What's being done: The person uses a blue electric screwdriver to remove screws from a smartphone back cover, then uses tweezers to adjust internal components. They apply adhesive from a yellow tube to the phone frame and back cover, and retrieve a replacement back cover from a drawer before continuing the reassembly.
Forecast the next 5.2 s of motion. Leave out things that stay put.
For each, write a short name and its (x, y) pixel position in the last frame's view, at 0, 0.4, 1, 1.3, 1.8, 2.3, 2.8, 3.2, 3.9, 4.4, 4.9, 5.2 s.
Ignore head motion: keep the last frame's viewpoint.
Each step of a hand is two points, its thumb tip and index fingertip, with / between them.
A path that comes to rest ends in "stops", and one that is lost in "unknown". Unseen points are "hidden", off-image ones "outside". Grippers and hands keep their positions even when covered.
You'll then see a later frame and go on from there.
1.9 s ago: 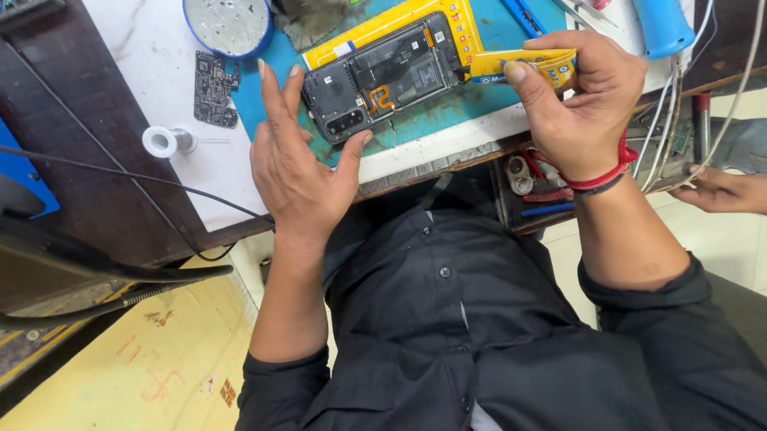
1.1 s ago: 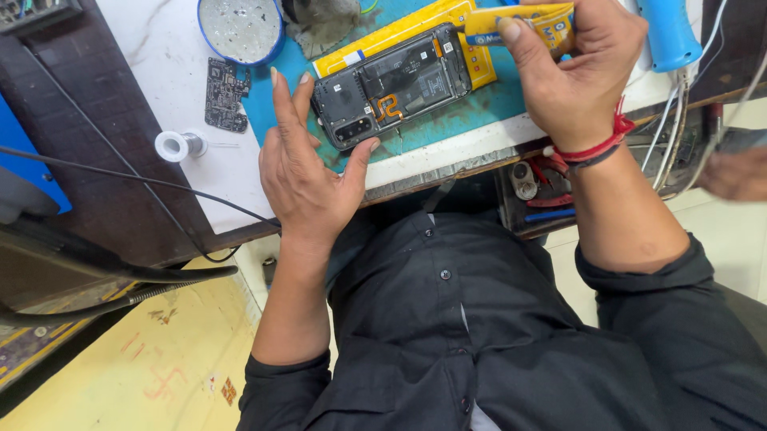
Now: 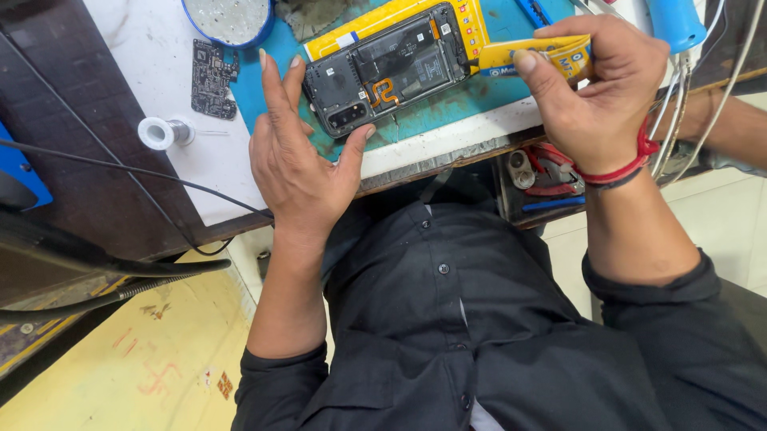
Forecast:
yellow adhesive tube: (537, 57) (542, 63) (538, 71) (535, 60) (530, 36) (525, 9) (538, 37) (547, 53) (364, 79) (374, 105) (381, 125) (379, 124)
right hand: (528, 55)/(544, 45) (532, 62)/(546, 52) (526, 70)/(545, 60) (527, 58)/(543, 47) (524, 36)/(536, 23) (517, 5)/(529, 8) (534, 39)/(545, 26) (531, 49)/(549, 36) (359, 87)/(362, 62) (365, 110)/(374, 94) (373, 130)/(381, 112) (371, 125)/(380, 106)

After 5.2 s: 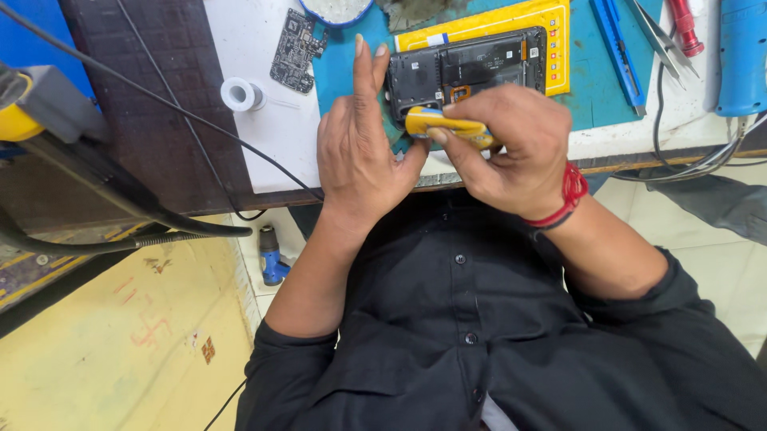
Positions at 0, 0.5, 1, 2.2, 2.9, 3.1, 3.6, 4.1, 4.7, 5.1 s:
yellow adhesive tube: (448, 127) (449, 111) (446, 126) (480, 123) (464, 125) (474, 124) (475, 122) (467, 128) (455, 124) (456, 126)
right hand: (438, 127)/(455, 110) (438, 115)/(455, 96) (436, 129)/(449, 112) (467, 121)/(485, 106) (454, 127)/(473, 110) (460, 126)/(480, 108) (466, 123)/(484, 104) (457, 128)/(474, 111) (445, 126)/(463, 108) (443, 128)/(461, 111)

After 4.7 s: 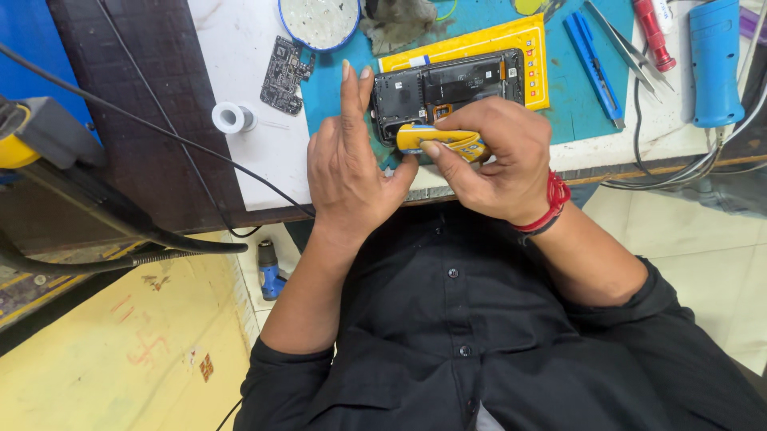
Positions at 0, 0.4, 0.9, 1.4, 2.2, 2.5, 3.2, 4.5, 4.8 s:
yellow adhesive tube: (440, 140) (440, 142) (441, 144) (466, 141) (493, 139) (506, 139) (535, 138) (558, 135) (543, 137)
right hand: (431, 142)/(446, 125) (429, 144)/(444, 128) (431, 144)/(446, 127) (456, 139)/(471, 123) (483, 134)/(501, 122) (497, 134)/(515, 126) (526, 130)/(545, 127) (552, 127)/(569, 125) (535, 131)/(553, 126)

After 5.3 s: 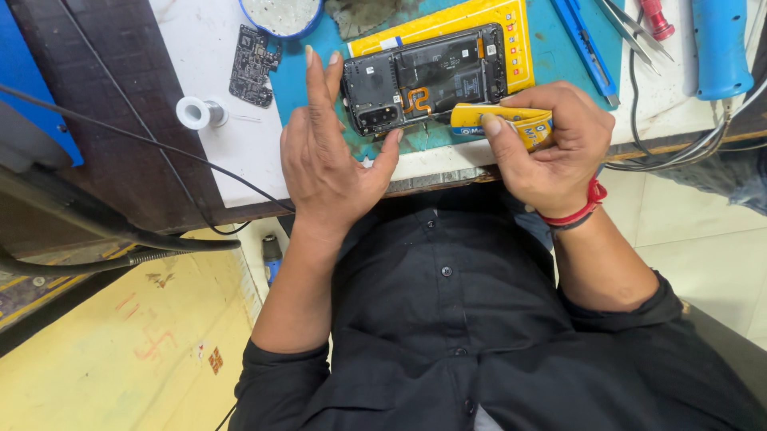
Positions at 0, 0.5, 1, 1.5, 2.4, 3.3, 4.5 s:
yellow adhesive tube: (503, 121) (476, 125) (460, 125) (420, 100) (429, 76) (418, 56) (460, 44)
left hand: (394, 135)/(306, 61) (396, 137)/(311, 61) (402, 139)/(314, 55) (406, 143)/(322, 53) (411, 143)/(325, 56) stops
right hand: (495, 115)/(513, 108) (470, 121)/(487, 109) (458, 120)/(474, 104) (416, 102)/(430, 81) (428, 79)/(445, 58) (409, 56)/(430, 42) (456, 42)/(475, 33)

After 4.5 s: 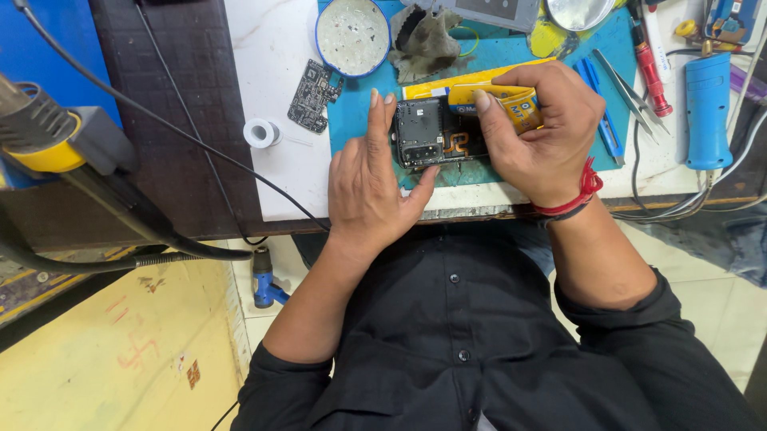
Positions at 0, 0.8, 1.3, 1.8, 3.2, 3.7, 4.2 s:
yellow adhesive tube: (495, 101) (311, 102) (289, 98) stops
dark phone back cover: (489, 10) (585, 30) (629, 39) (459, 128) (445, 145) (441, 148) (438, 151)
wooden drawer: hidden hidden hidden (297, 228) (272, 252) (260, 243) (270, 253)
left hand: (433, 173)/(369, 91) (313, 108)/(314, 87) (357, 202)/(353, 188) (324, 234)/(293, 213) (402, 264)/(395, 248) (371, 234)/(366, 234) (333, 249)/(326, 246)

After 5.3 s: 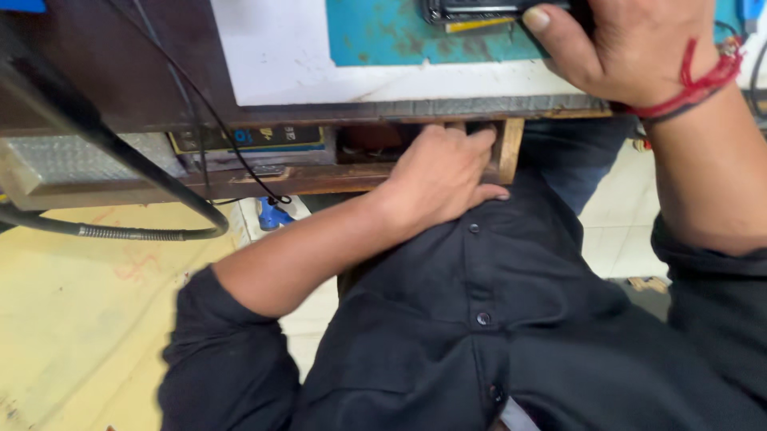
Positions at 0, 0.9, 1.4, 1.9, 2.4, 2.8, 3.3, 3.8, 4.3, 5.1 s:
dark phone back cover: (497, 7) hidden hidden outside outside outside outside outside outside outside
wooden drawer: (264, 163) (259, 143) (263, 142) hidden hidden hidden hidden hidden hidden hidden
left hand: (499, 198)/(463, 162) (401, 175)/(387, 160) (365, 143)/(328, 109) (410, 88)/(342, 44) (463, 47)/outside (455, 43)/outside (448, 35)/outside (449, 33)/outside (457, 18)/outside (446, 14)/outside

